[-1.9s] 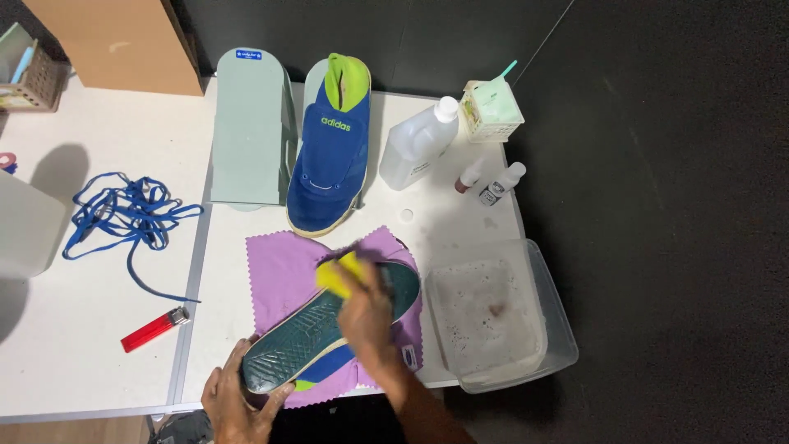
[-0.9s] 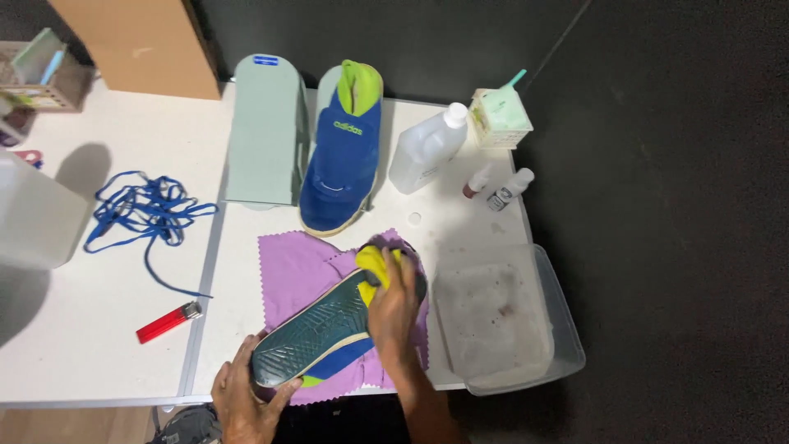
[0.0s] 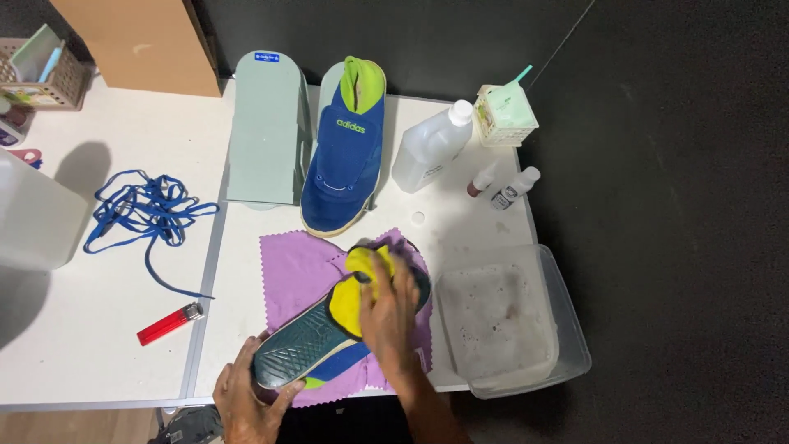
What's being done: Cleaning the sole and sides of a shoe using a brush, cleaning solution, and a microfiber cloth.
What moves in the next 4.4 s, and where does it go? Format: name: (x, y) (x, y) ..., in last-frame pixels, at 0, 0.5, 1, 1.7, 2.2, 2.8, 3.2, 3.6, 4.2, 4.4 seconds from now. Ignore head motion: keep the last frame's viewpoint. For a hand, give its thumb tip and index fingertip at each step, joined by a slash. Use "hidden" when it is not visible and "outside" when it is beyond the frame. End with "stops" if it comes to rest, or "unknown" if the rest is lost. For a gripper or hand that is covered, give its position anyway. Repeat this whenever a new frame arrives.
yellow microfiber cloth: (359, 289) (295, 334) (244, 372) (290, 326) (384, 291) (374, 308) (243, 365) (355, 264) (352, 289) (246, 374)
left hand: (299, 377)/(254, 341) (301, 388)/(256, 345) (251, 359)/(268, 378) (296, 383)/(252, 344) (299, 379)/(254, 342) (298, 382)/(254, 339) (253, 352)/(227, 335) (294, 385)/(222, 338) (293, 383)/(230, 340) (255, 376)/(224, 346)
right hand: (364, 286)/(371, 252) (305, 353)/(292, 328) (240, 392)/(230, 365) (301, 345)/(286, 324) (386, 311)/(384, 278) (381, 330)/(373, 289) (237, 393)/(236, 362) (358, 280)/(356, 262) (352, 314)/(349, 281) (245, 392)/(242, 376)

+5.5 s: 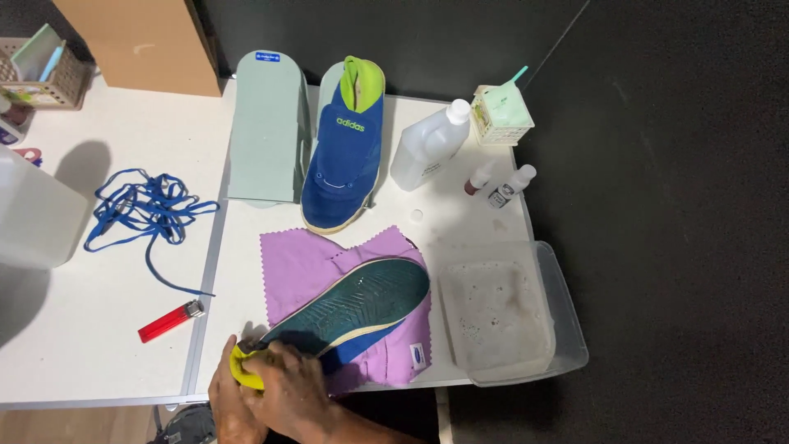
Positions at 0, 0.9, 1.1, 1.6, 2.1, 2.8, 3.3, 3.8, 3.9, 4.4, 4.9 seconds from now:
blue and lime green sneaker: (339, 321) (342, 322) (341, 326) (341, 331) (321, 319) (316, 311) (316, 313) stops
yellow microfiber cloth: (248, 365) (324, 319) (400, 277) (386, 361) (424, 330) (298, 335) (321, 294) (341, 284) (303, 328) (400, 320) (403, 313)
left hand: (257, 370)/(230, 340) (296, 384)/(233, 336) (297, 379)/(249, 331) (306, 363)/(291, 349) (253, 373)/(273, 375) (299, 352)/(293, 310) (289, 336)/(289, 310) (277, 335)/(281, 313) (277, 335)/(281, 316) (306, 348)/(273, 341) (341, 360)/(327, 343)
right hand: (246, 387)/(249, 369) (326, 333)/(320, 310) (397, 297)/(402, 270) (400, 357)/(401, 347) (444, 331)/(443, 312) (299, 366)/(299, 333) (322, 317)/(323, 293) (342, 295)/(344, 271) (309, 363)/(312, 325) (398, 330)/(396, 312) (411, 319)/(419, 292)

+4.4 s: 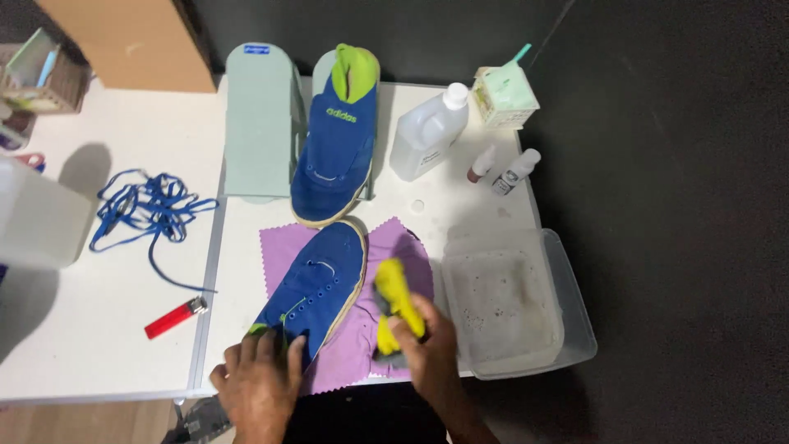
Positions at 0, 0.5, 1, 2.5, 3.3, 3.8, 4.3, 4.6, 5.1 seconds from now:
yellow microfiber cloth: (396, 311) (397, 304) (372, 293) (307, 273) (318, 265) (317, 293) (366, 314) (280, 406) (281, 384)
left hand: (303, 340)/(272, 333) (338, 352)/(324, 335) (274, 297)/(267, 277) (252, 301)/(299, 282) (284, 301)/(308, 288) (300, 309)/(308, 295) (281, 314)/(279, 318) (259, 287)/(274, 288) (256, 272)/(263, 293)
right hand: (393, 321)/(392, 303) (405, 311)/(415, 283) (379, 298)/(392, 272) (332, 280)/(318, 252) (336, 269)/(328, 244) (313, 321)/(312, 281) (382, 315)/(397, 295) (293, 407)/(289, 400) (271, 374)/(280, 350)

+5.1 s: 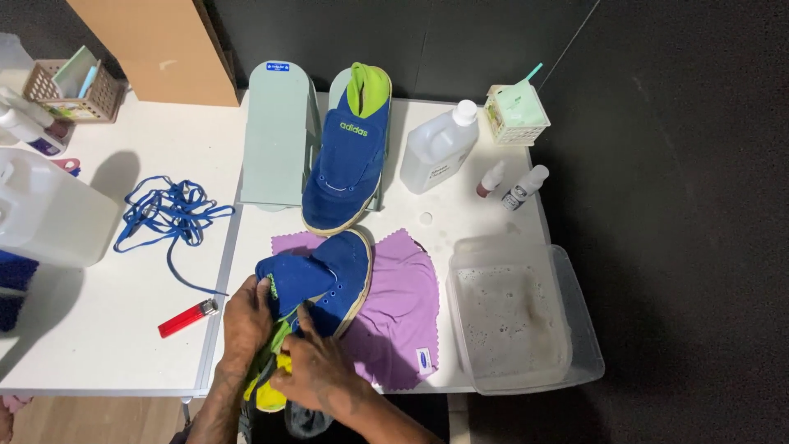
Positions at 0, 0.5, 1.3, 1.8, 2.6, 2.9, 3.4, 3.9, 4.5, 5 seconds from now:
yellow microfiber cloth: (282, 388) (302, 361) (341, 355) (381, 278) (370, 236) (339, 306) (401, 341) (399, 306) (333, 320) (389, 322)
left hand: (265, 278)/(270, 299) (266, 280)/(267, 291) (292, 316)/(321, 272) (333, 317)/(358, 277) (337, 310)/(334, 279) (331, 313)/(337, 284) (373, 274)/(361, 226) (296, 386)/(312, 361) (273, 313)/(278, 324) (335, 353)/(329, 349)
right hand: (273, 378)/(283, 355) (297, 352)/(297, 334) (353, 344)/(346, 339) (368, 290)/(371, 270) (378, 231)/(375, 217) (338, 324)/(330, 311) (413, 333)/(414, 311) (418, 305)/(437, 276) (340, 327)/(331, 325) (409, 333)/(402, 317)

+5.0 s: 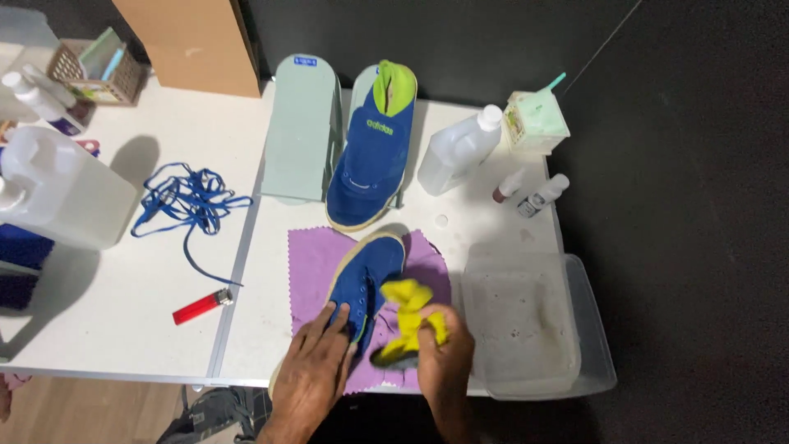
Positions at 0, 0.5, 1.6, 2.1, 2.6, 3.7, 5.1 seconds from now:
blue and lime green sneaker: (341, 314) (328, 318) (336, 309) (336, 309) (326, 311) (330, 303) (331, 306)
yellow microfiber cloth: (408, 321) (362, 251) (294, 331) (286, 320) (337, 257) (276, 338) (356, 293)
left hand: (353, 348)/(347, 344) (339, 353)/(341, 314) (299, 355)/(298, 344) (289, 364)/(278, 353) (287, 371)/(285, 359) stops
right hand: (427, 332)/(421, 316) (354, 256)/(356, 225) (318, 330)/(305, 328) (299, 316)/(287, 311) (352, 246)/(351, 242) (293, 329)/(282, 323) (351, 304)/(353, 307)

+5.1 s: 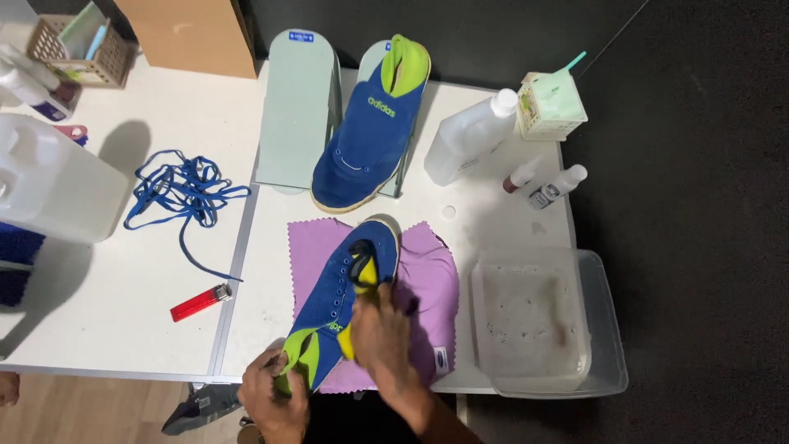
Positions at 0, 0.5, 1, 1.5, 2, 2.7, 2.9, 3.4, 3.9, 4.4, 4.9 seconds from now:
yellow microfiber cloth: (361, 290) (378, 386) (439, 362) (435, 360) (439, 356) (440, 356) (437, 355) (439, 356) (374, 386) (369, 388) (386, 386)
left hand: (290, 367)/(284, 362) (311, 375)/(304, 365) (359, 337)/(320, 323) (333, 320)/(321, 324) (345, 310)/(310, 288) (368, 341)/(351, 309) (358, 338)/(354, 320) (350, 341)/(362, 317) (350, 331)/(365, 313) (347, 330)/(357, 303) (335, 343)/(357, 322)
right hand: (356, 302)/(358, 305) (379, 369)/(364, 362) (482, 352)/(469, 340) (478, 349)/(465, 337) (483, 343)/(469, 332) (483, 345)/(469, 332) (480, 344)/(465, 332) (481, 344)/(466, 331) (365, 376)/(363, 316) (359, 345)/(354, 334) (381, 346)/(372, 339)

